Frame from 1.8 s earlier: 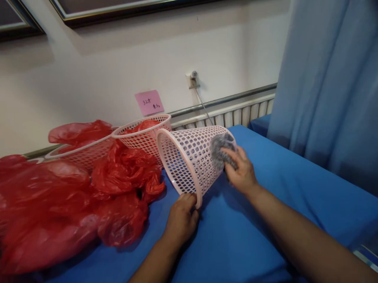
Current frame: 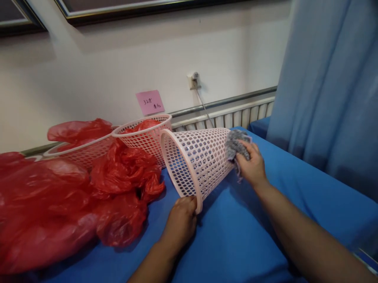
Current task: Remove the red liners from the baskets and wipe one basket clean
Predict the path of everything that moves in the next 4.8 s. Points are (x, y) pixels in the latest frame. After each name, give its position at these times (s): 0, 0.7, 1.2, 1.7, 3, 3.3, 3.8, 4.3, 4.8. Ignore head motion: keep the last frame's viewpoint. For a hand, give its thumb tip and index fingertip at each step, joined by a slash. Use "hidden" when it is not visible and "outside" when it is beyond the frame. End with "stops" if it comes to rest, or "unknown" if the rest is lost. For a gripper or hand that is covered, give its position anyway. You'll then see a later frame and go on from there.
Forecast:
pink perforated plastic basket: (199, 161) (195, 160) (195, 160) (196, 157) (196, 163) (194, 158) (194, 162) (194, 158) (190, 166)
gray speckled cleaning cloth: (237, 146) (235, 149) (216, 158) (199, 183) (226, 150) (197, 189) (237, 151) (196, 187) (234, 154)
left hand: (192, 215)/(201, 212) (198, 206)/(200, 210) (190, 212)/(200, 201) (198, 205)/(200, 199) (195, 209)/(205, 198) (192, 203)/(196, 199) (186, 206)/(196, 200) (200, 203)/(199, 193) (197, 207)/(202, 197)
right hand: (237, 155)/(235, 143) (235, 155)/(234, 145) (224, 171)/(216, 158) (214, 201)/(198, 194) (230, 163)/(226, 147) (212, 206)/(195, 197) (238, 153)/(238, 144) (212, 207)/(195, 198) (233, 155)/(235, 145)

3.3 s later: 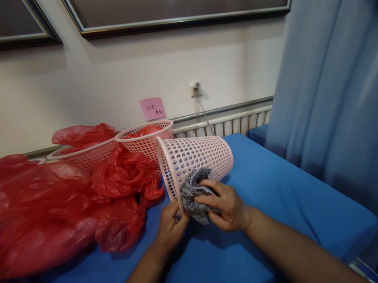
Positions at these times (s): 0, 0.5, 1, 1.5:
pink perforated plastic basket: (194, 164) (194, 168) (194, 164) (190, 172)
gray speckled cleaning cloth: (196, 194) (236, 158) (196, 193) (233, 160)
left hand: (191, 208)/(195, 205) (185, 212)/(195, 206) (199, 209)/(198, 198) (196, 213)/(201, 202)
right hand: (211, 212)/(195, 202) (237, 160)/(237, 151) (211, 213)/(194, 203) (232, 161)/(234, 151)

